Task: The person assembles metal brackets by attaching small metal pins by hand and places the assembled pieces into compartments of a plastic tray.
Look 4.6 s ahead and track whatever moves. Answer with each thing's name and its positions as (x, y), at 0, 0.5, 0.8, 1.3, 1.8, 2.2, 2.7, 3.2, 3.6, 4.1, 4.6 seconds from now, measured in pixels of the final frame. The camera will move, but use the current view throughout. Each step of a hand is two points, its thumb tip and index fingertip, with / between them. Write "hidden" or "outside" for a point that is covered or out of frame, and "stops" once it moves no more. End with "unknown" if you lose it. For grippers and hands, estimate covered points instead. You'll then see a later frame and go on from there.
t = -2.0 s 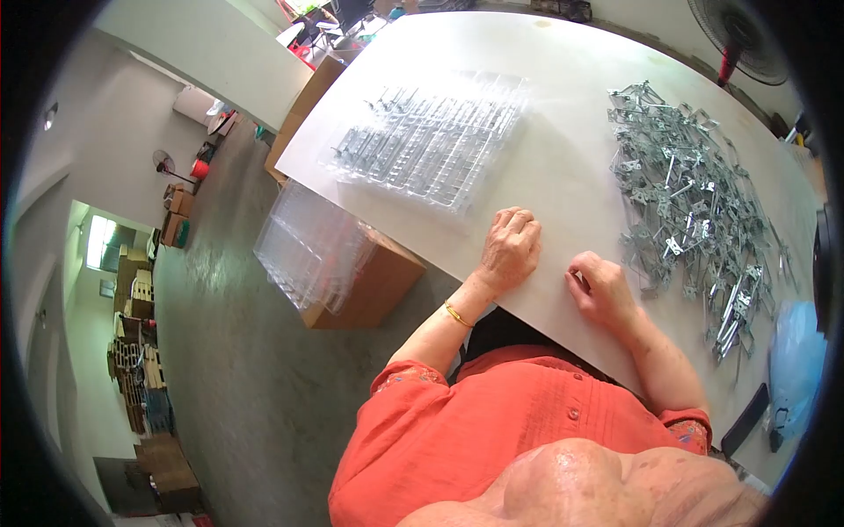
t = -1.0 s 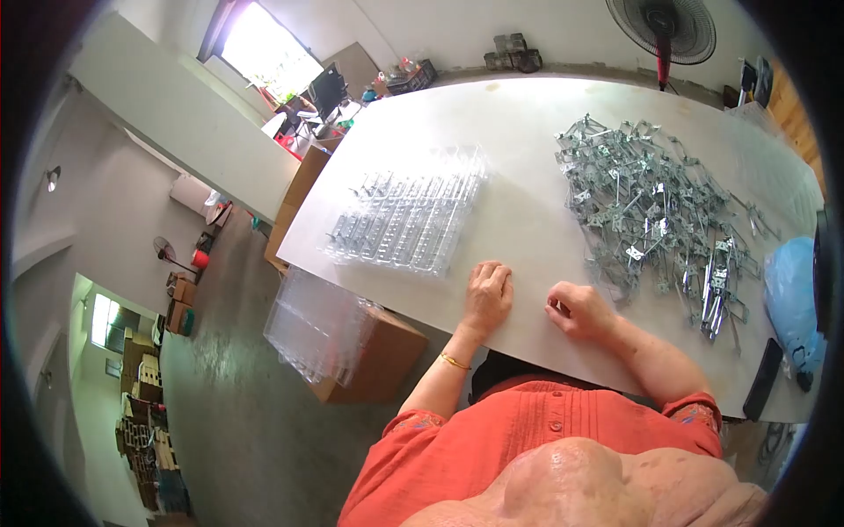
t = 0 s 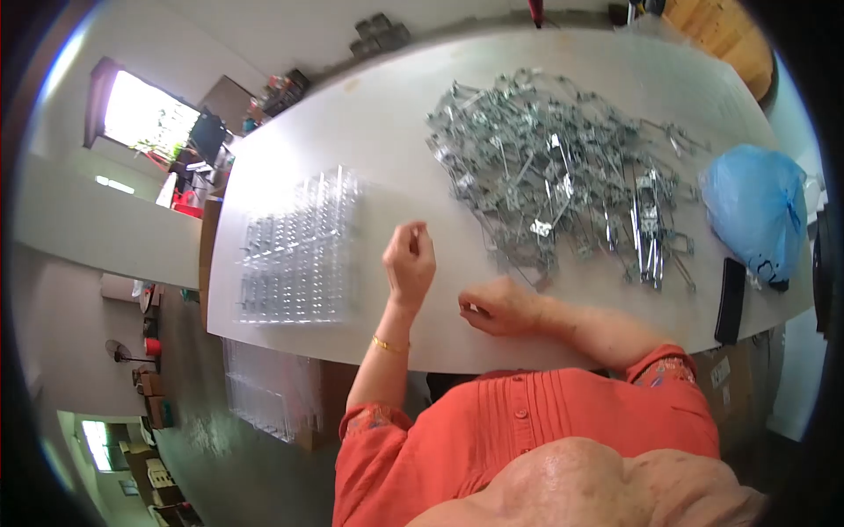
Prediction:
metal bracket with two rods: hidden hidden hidden (452, 160) (449, 163) (454, 161) (460, 166) (469, 177) stops
left hand: (421, 231)/(423, 228) (441, 186)/(437, 183) (463, 168)/(429, 165) (469, 168)/(438, 164) (461, 171)/(438, 173) (462, 176)/(442, 173) (464, 183)/(449, 171) (476, 192)/(467, 173) (475, 190)/(472, 179) (476, 191)/(475, 187) (468, 184)/(469, 180)

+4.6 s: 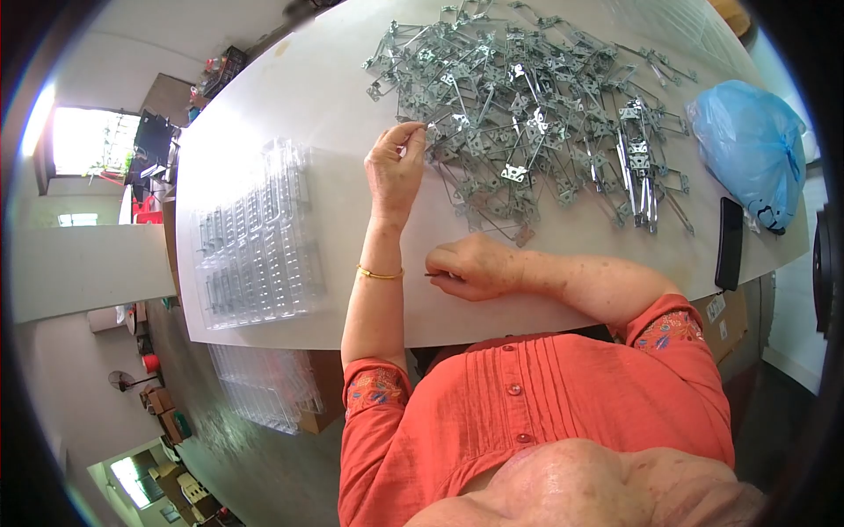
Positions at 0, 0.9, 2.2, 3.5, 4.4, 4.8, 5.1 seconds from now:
thin dark metal pin tool: (439, 274) (440, 273) (471, 165) (467, 180) (468, 185) (472, 183) (474, 181)
metal bracket with two rods: (425, 130) (407, 149) (442, 193) (448, 193) (457, 203) (468, 214) (428, 196)
left hand: (420, 133)/(420, 128) (396, 151)/(402, 142) (412, 182)/(433, 177) (438, 189)/(453, 196) (460, 215)/(462, 211) (459, 222)/(467, 222) (416, 187)/(436, 191)
right hand: (439, 282)/(440, 272) (439, 282)/(440, 273) (467, 177)/(478, 169) (473, 189)/(474, 178) (473, 187)/(472, 190) (495, 172)/(499, 181) (479, 188)/(479, 187)

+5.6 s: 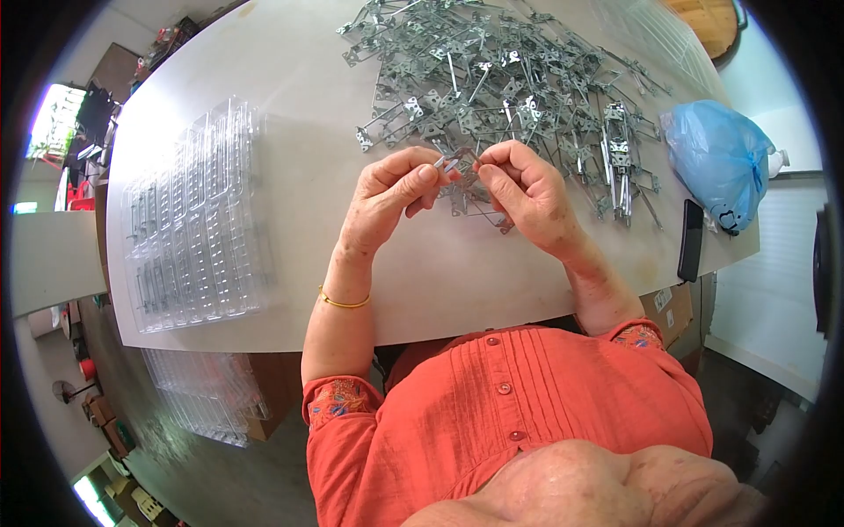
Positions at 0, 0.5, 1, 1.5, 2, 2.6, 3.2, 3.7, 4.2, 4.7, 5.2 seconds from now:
thin dark metal pin tool: (476, 162) (487, 163) (504, 155) (499, 168) (481, 172) (483, 167) (456, 183) (493, 149) (490, 149) stops
metal bracket with two rods: (440, 170) (455, 180) (464, 204) (446, 179) (449, 182) (431, 173) (421, 157) (443, 154) (449, 163) (453, 166) (457, 172)
left hand: (431, 165)/(448, 176) (448, 184)/(456, 189) (455, 205)/(464, 216) (433, 167)/(444, 190) (443, 176)/(457, 186) (424, 170)/(433, 172) (410, 178)/(409, 112) (431, 173)/(436, 126) (408, 147)/(450, 143) (411, 155)/(450, 148) (438, 167)/(454, 187)
right hand: (485, 173)/(480, 168) (485, 166)/(471, 165) (506, 149)/(502, 160) (497, 177)/(503, 164) (485, 180)/(495, 180) (491, 174)/(491, 184) (471, 184)/(464, 189) (506, 156)/(502, 161) stops

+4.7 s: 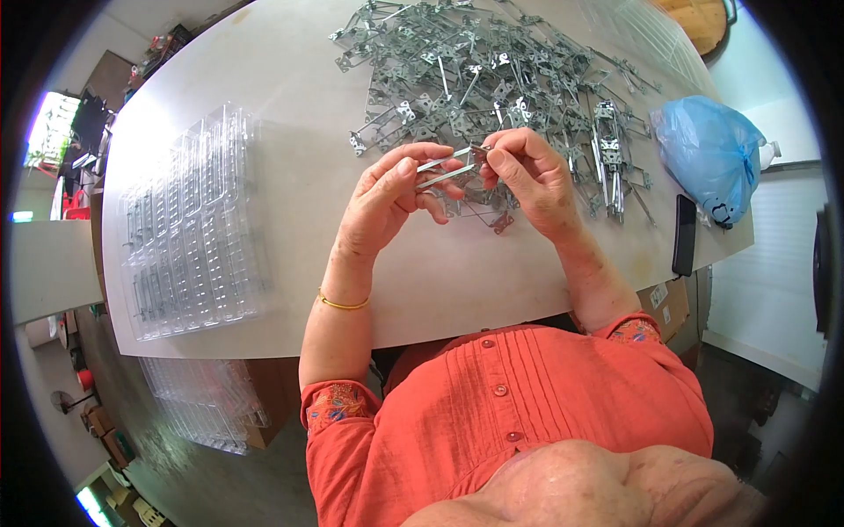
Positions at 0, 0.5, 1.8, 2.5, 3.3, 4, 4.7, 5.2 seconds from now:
thin dark metal pin tool: (483, 150) (480, 154) (483, 160) (489, 151) (472, 156) (484, 159) (476, 162) (471, 165)
metal bracket with two rods: (446, 167) (449, 173) (464, 182) (479, 207) (438, 171) (452, 176) (469, 208) (448, 171)
left hand: (405, 157)/(442, 149) (431, 168)/(447, 188) (457, 194)/(459, 198) (468, 221)/(468, 222) (424, 164)/(445, 182) (437, 181)/(445, 196) (457, 212)/(467, 225) (433, 171)/(448, 189)
right hand: (495, 157)/(493, 157) (492, 158)/(492, 160) (485, 163)/(471, 163) (493, 162)/(494, 164) (484, 168)/(478, 164) (485, 165)/(477, 158) (503, 149)/(500, 161) (480, 175)/(475, 175)

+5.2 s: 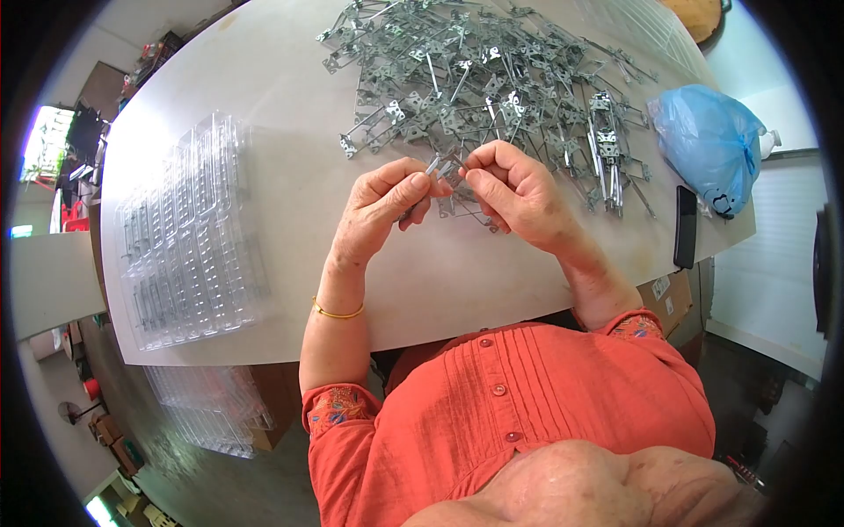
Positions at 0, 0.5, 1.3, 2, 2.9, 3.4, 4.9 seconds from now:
thin dark metal pin tool: (462, 165) (467, 167) (487, 148) hidden (416, 258) (412, 274) (410, 261)
metal bracket with two rods: (438, 173) (448, 180) (455, 180) (459, 166) (336, 108) (137, 223) (139, 225)
left hand: (422, 173)/(439, 191) (439, 186)/(450, 199) (449, 193)/(445, 177) (436, 186)/(429, 167) (327, 146)/(317, 132) (136, 230)/(133, 232) (145, 222)/(140, 226)
right hand: (471, 175)/(467, 174) (473, 175)/(469, 181) (492, 159)/(481, 153) (510, 142)/(496, 139) (427, 259)/(425, 258) (419, 279)/(419, 272) (416, 265)/(414, 260)

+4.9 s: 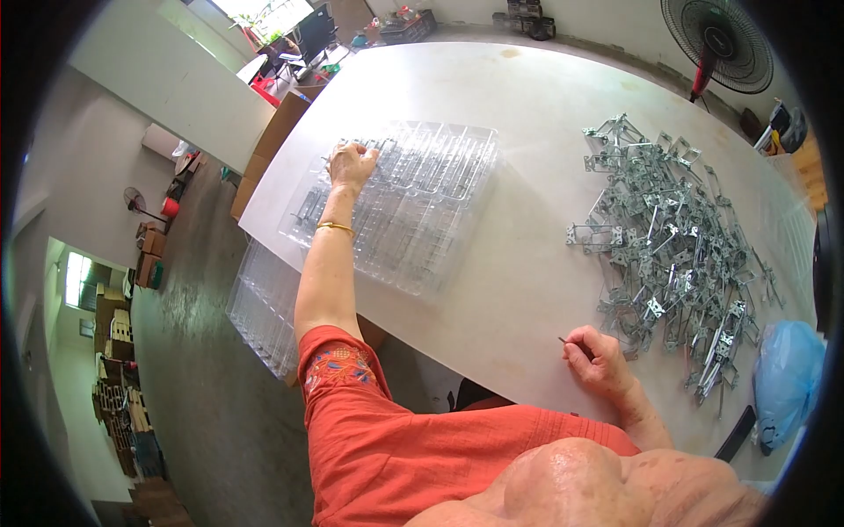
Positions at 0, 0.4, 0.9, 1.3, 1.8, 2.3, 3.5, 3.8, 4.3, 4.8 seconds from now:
left hand: (373, 154)/(364, 152) (353, 160)/(366, 149) (343, 141)/(355, 130) (576, 254)/(594, 242) outside outside outside outside (639, 464)/(664, 452) (581, 246)/(583, 217)

